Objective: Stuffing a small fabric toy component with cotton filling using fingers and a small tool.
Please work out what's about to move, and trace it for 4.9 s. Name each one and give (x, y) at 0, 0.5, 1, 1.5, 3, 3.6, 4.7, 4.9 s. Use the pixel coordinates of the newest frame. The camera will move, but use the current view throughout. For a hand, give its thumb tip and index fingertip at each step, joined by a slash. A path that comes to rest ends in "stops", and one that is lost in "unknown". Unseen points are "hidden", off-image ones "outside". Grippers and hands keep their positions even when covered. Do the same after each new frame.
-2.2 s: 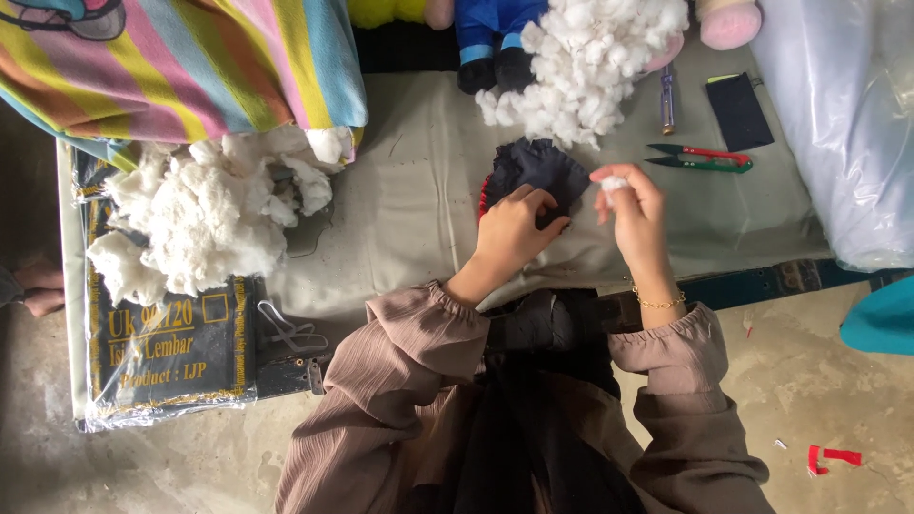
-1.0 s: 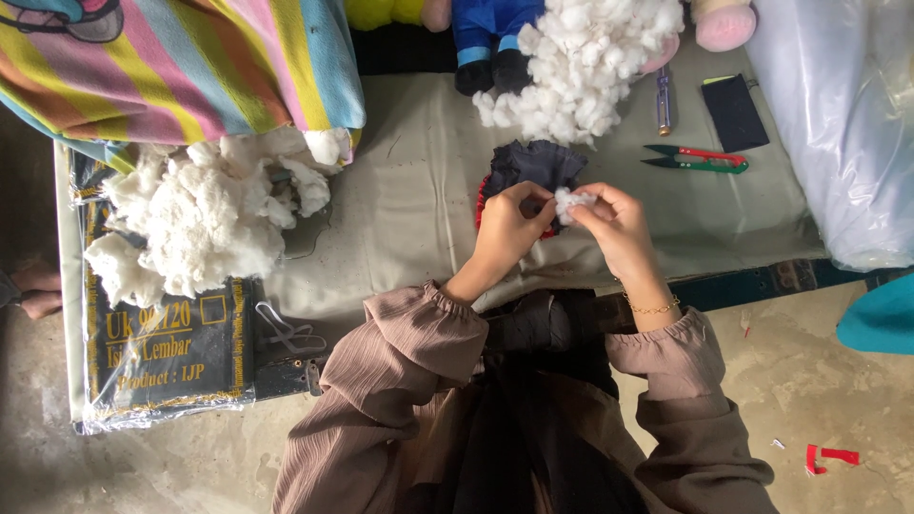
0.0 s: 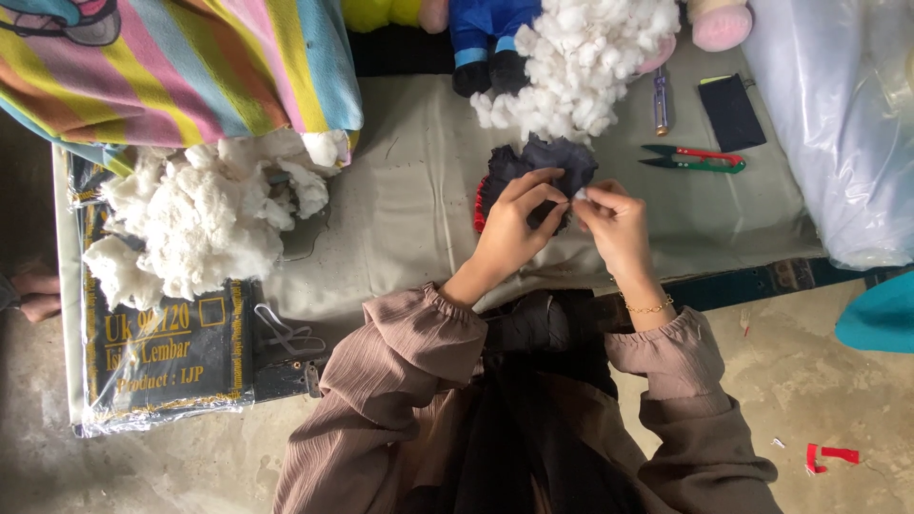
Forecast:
navy fabric toy pants piece: (551, 167) (562, 167) (580, 177) (560, 178) (550, 167) (562, 174) stops
left hand: (563, 206)/(563, 199) (573, 210)/(578, 205) (578, 201)/(560, 159) (571, 184)/(553, 165) (571, 181)/(553, 180) (579, 193)/(565, 189) (539, 175)/(537, 183) (545, 174)/(544, 183)
right hand: (574, 199)/(572, 191) (578, 200)/(586, 194) (585, 193)/(606, 164) (577, 192)/(602, 202) (560, 212)/(562, 179) (584, 213)/(562, 183) (574, 198)/(569, 164) (565, 210)/(574, 168)

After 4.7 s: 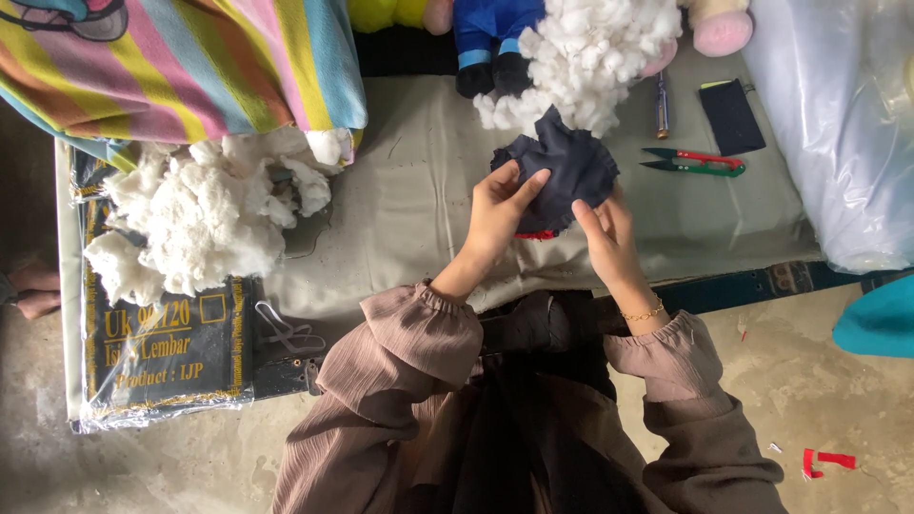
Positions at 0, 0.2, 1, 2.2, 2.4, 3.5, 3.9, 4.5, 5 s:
navy fabric toy pants piece: (563, 167) (565, 168) (563, 174) (552, 172) (549, 168) (555, 168) (557, 169) (560, 194) (561, 194)
small purple-handled screwdriver: (663, 103) (663, 103) (663, 103) (689, 98) (655, 142) (611, 257) (617, 257) (593, 248) (596, 243)
left hand: (541, 176)/(538, 184) (547, 175)/(545, 183) (559, 177)/(556, 175) (537, 174)/(533, 168) (531, 169)/(530, 164) (549, 178)/(541, 161) (550, 176)/(542, 158) (551, 175)/(552, 170) (558, 181)/(559, 172)
right hand: (575, 199)/(571, 165) (566, 210)/(576, 169) (556, 218)/(554, 184) (696, 125)/(698, 104) (691, 180)/(669, 158) (615, 268)/(617, 260) (616, 270)/(619, 261) (598, 259)/(598, 252) (587, 244)/(585, 237)

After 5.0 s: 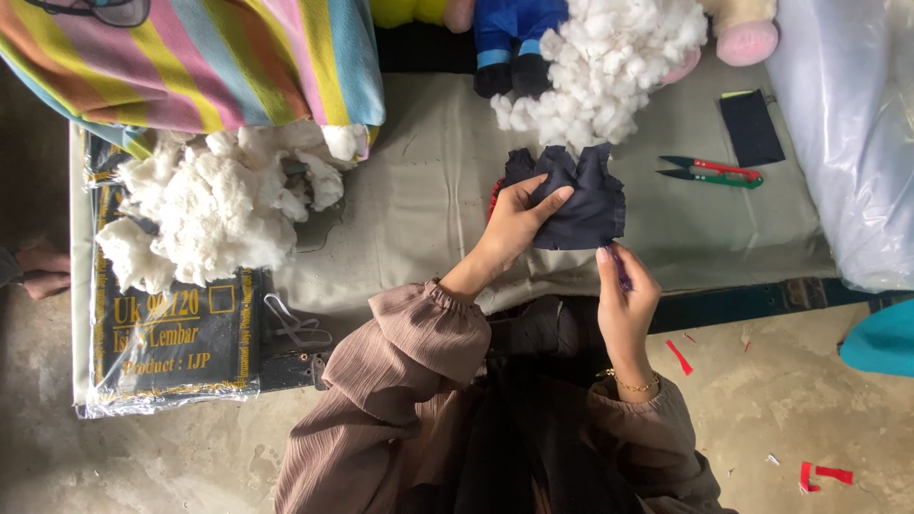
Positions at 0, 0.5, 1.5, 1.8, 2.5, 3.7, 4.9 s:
navy fabric toy pants piece: (578, 201) (588, 195) (598, 197) (579, 184) (592, 206) (569, 155) (540, 168)
small purple-handled screwdriver: (613, 253) (614, 247) (619, 254) (605, 247) (625, 263) (579, 214) (568, 216)
left hand: (576, 188)/(577, 179) (564, 188)/(576, 176) (575, 191)/(587, 188) (549, 180)/(553, 185) (571, 192)/(576, 198) (539, 173)/(537, 151) (526, 148)/(529, 158)
right hand: (602, 253)/(600, 246) (610, 253)/(605, 244) (609, 255)/(602, 248) (611, 258)/(604, 254) (613, 258)/(605, 253) (585, 217)/(569, 214) (564, 220)/(552, 228)

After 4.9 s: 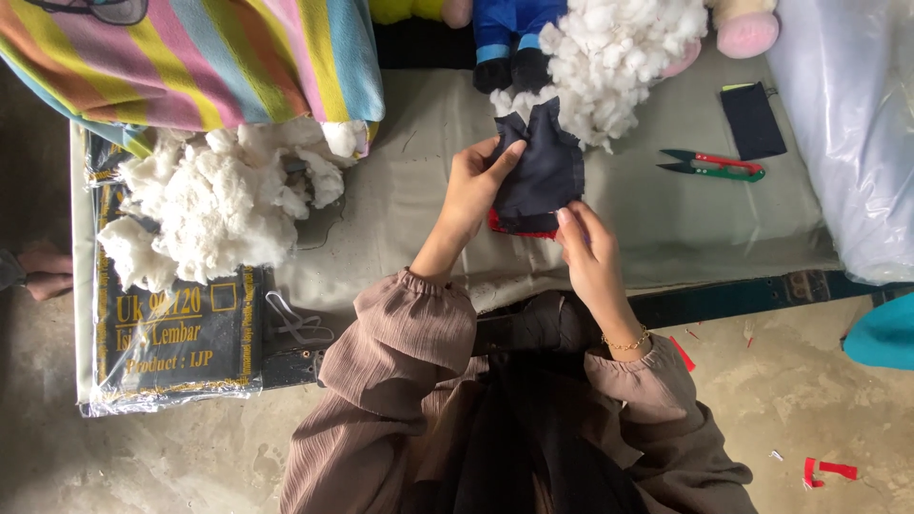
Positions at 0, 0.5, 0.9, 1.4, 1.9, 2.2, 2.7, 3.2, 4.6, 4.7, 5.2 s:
navy fabric toy pants piece: (540, 163) (556, 167) (592, 188) (596, 190) (595, 191) (591, 163) (607, 183) (589, 175) (597, 177) (602, 180) (605, 181)
small purple-handled screwdriver: (568, 210) (580, 218) (614, 239) (616, 241) (613, 232) (602, 224) (611, 239) (600, 228) (603, 229) (606, 235) (605, 237)
left hand: (526, 143)/(529, 153) (542, 155)/(550, 152) (579, 175)/(582, 165) (581, 164)/(579, 160) (592, 173)/(592, 167) (568, 163)/(568, 136) (586, 192)/(583, 146) (564, 154)/(565, 160) (580, 179)/(570, 123) (582, 185)/(574, 129) (597, 180)/(598, 153)
right hand: (564, 215)/(553, 223) (577, 221)/(563, 239) (612, 238)/(597, 255) (615, 246)/(600, 242) (610, 236)/(593, 243) (608, 237)/(592, 237) (618, 237)/(599, 246) (608, 236)/(592, 238) (608, 233)/(589, 234) (614, 234)/(593, 237) (616, 235)/(598, 250)

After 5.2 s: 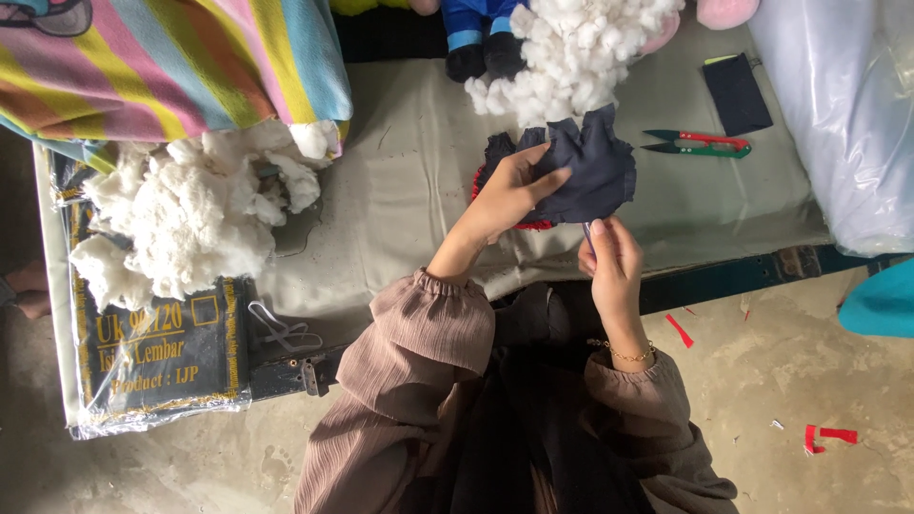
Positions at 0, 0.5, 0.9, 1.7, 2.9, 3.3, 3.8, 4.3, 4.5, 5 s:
navy fabric toy pants piece: (584, 170) (562, 177) (561, 170) (524, 130) (535, 163) (536, 158) (539, 161) (547, 151) (549, 154) (555, 156)
small purple-handled screwdriver: (587, 228) (576, 232) (576, 221) (670, 93) hidden (611, 111) stops
small white cotton wad: hidden hidden hidden hidden (598, 100) (632, 93) (657, 106) (635, 119) (627, 126) (607, 146)
left hand: (575, 170)/(576, 141) (555, 151)/(549, 164) (548, 153)/(544, 166) (505, 117)/(502, 112) (533, 142)/(530, 133) (529, 136)/(526, 131) (530, 138)/(528, 135) (544, 149)/(541, 135) (559, 157)/(547, 146) (566, 151)/(553, 140)
right hand: (599, 224)/(582, 241) (593, 230)/(574, 231) (587, 216)/(569, 218) (653, 111)/(666, 112) (575, 109)/(607, 108) (640, 74)/(639, 78) (648, 95)/(657, 88) (622, 99)/(610, 82) (572, 135)/(573, 120) (554, 147)/(564, 148)

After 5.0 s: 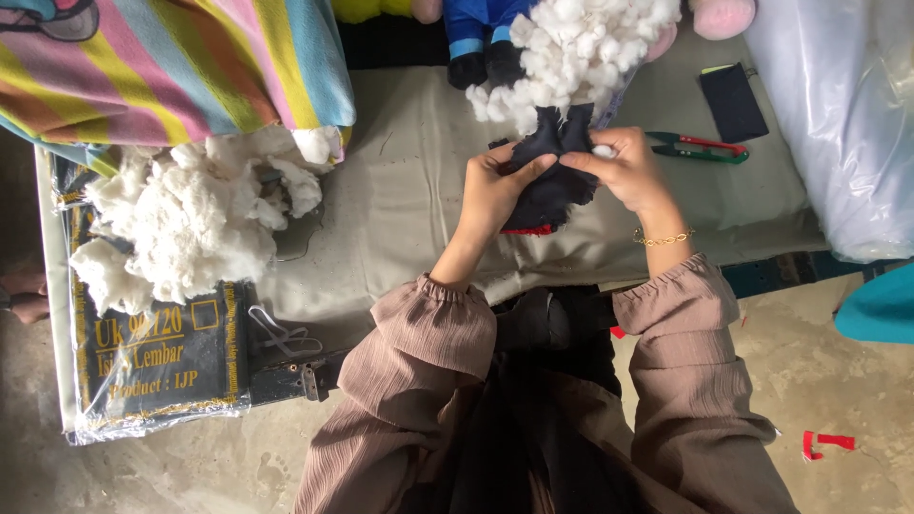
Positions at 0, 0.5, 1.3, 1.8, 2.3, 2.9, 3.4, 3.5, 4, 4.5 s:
navy fabric toy pants piece: (553, 161) (545, 146) (526, 154) (526, 150) (533, 120) (555, 121) (560, 116) (569, 121) (579, 133) (575, 119)
small white cotton wad: (604, 151) (604, 144) (606, 102) (648, 112) (586, 160) (582, 166) (585, 173) (589, 171) (606, 168) (609, 167)
left hand: (564, 157)/(551, 146) (541, 157)/(517, 114) (531, 184)/(529, 172) (528, 170)/(533, 164) (530, 146)/(529, 141) (553, 151)/(555, 140) (560, 155)/(563, 149) (565, 158)/(570, 151) (586, 186)/(543, 124) (583, 175)/(538, 122)
right hand: (551, 153)/(561, 153) (565, 135)/(575, 137) (596, 100)/(599, 87) (641, 100)/(662, 82) (537, 147)/(555, 166) (559, 151)/(567, 139) (573, 158)/(571, 147) (578, 157)/(578, 143) (589, 146)/(603, 122) (582, 136)/(605, 134)

